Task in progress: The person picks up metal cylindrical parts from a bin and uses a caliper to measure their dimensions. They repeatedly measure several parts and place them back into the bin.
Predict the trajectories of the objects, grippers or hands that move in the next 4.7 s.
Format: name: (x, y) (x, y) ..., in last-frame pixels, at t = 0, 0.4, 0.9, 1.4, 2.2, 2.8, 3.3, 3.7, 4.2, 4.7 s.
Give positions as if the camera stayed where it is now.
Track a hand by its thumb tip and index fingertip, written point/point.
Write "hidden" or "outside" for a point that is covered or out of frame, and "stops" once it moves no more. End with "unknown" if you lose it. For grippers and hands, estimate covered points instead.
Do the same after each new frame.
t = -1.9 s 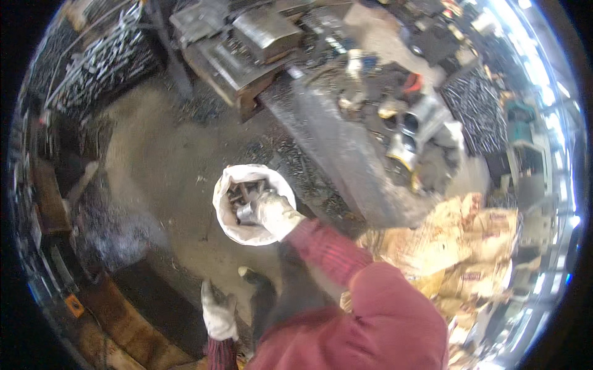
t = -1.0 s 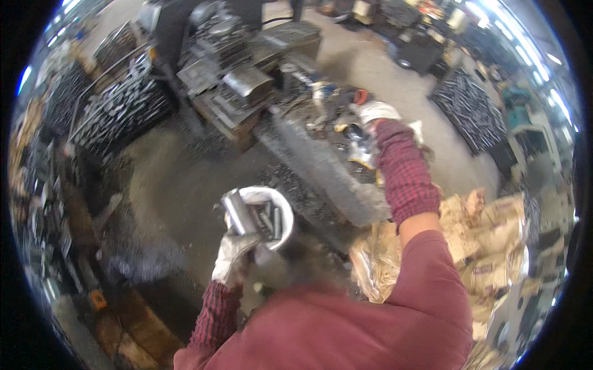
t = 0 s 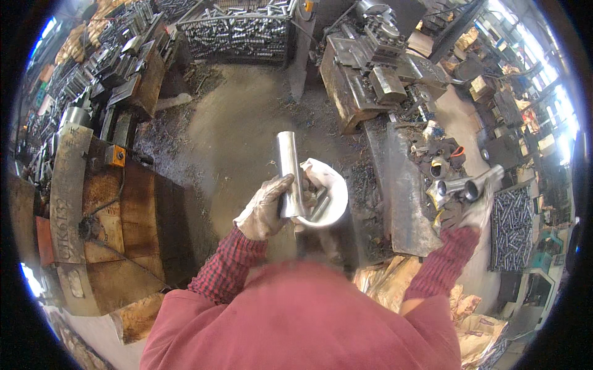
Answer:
shiny flared steel tube: (290, 174) (295, 182) (268, 187) (272, 194) (275, 191) (274, 195) (268, 192) (271, 197) (269, 196) (284, 194)
shiny flared steel tube: (484, 182) (339, 187) (305, 183) (303, 192) (301, 188) (299, 191) (305, 187) (303, 194) (300, 194) (310, 196)
left hand: (286, 174)/(304, 182) (292, 186)/(309, 190) (268, 193)/(281, 186) (284, 209)/(283, 187) (279, 205)/(283, 200) (280, 205)/(283, 197) (272, 197)/(279, 199) (282, 208)/(281, 195) (282, 218)/(281, 188) (294, 212)/(292, 197)
right hand: (491, 182)/(480, 176) (343, 192)/(339, 176) (293, 186)/(294, 174) (290, 214)/(297, 179) (290, 194)/(297, 174) (288, 195)/(293, 177) (294, 193)/(303, 174) (292, 210)/(295, 177) (287, 221)/(290, 183) (299, 210)/(309, 180)

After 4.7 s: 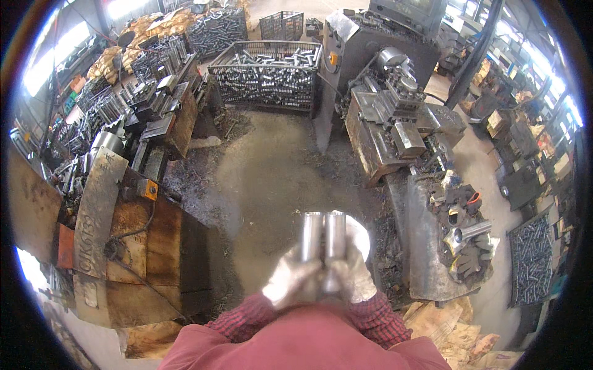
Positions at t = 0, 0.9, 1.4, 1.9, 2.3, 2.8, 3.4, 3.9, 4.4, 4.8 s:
shiny flared steel tube: (335, 248) (401, 305) (481, 226) (467, 223) hidden hidden hidden hidden hidden hidden
left hand: (319, 261)/(318, 248) (331, 251)/(326, 255) (295, 244)/(293, 242) (251, 300)/(248, 295) (258, 297)/(254, 289) (252, 358)/(251, 357) outside outside outside outside/(117, 369)
right hand: (324, 260)/(334, 233) (415, 303)/(407, 298) (480, 226)/(489, 219) (473, 208)/(476, 213) (419, 226)/(416, 214) (330, 265)/(326, 250) outside outside (107, 369)/(106, 368) (74, 307)/(75, 303)

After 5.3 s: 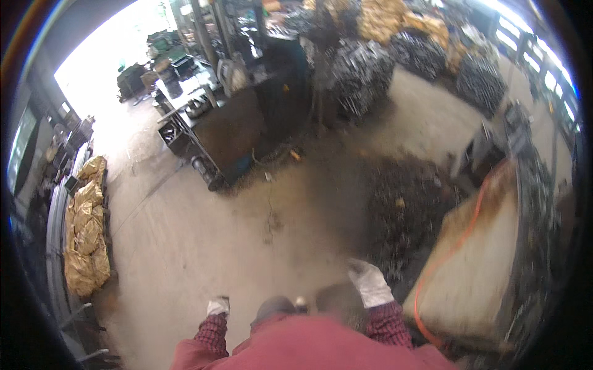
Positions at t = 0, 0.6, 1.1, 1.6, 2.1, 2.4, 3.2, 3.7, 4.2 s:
left hand: (226, 302)/(226, 302) (290, 168)/(289, 166) (372, 94)/(372, 96) (394, 76)/(394, 77) (414, 51)/(414, 52) (396, 46)/(393, 47) (373, 25)/(370, 25) (342, 29)/(341, 31) (317, 25)/(315, 28)
right hand: (351, 270)/(351, 260) (399, 159)/(401, 159) (413, 78)/(413, 75) (442, 99)/(446, 104) (432, 60)/(434, 63) (420, 41)/(421, 42) (389, 38)/(388, 40) (345, 27)/(343, 27) (314, 28)/(312, 30)

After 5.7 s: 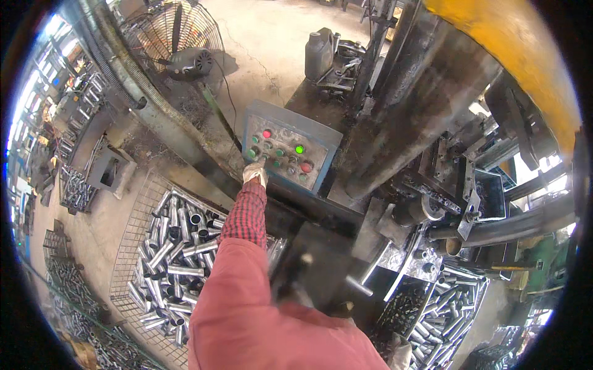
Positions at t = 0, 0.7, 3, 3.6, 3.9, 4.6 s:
left hand: (262, 164)/(261, 164) (262, 153)/(263, 145) (282, 267)/(281, 261) (258, 301)/(261, 299) (257, 293)/(266, 297) (268, 279)/(265, 273)
right hand: (400, 325)/(399, 327) (400, 321)/(403, 320) (471, 202)/(473, 191) (460, 159)/(458, 147) (458, 171)/(459, 169) (400, 260)/(401, 256)

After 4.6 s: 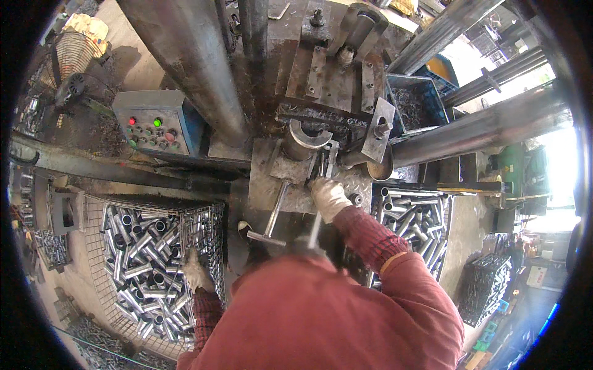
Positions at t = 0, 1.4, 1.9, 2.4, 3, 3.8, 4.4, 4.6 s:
left hand: (194, 253)/(192, 247) (210, 265)/(208, 259) (204, 262)/(199, 255) (202, 266)/(200, 259) (205, 266)/(207, 264) (201, 266)/(209, 265) (200, 270)/(205, 271) (203, 272)/(205, 268)
right hand: (320, 197)/(320, 192) (357, 50)/(356, 45) (363, 65)/(362, 57) (360, 60)/(359, 56) (357, 58)/(358, 54) (361, 51)/(361, 50) stops

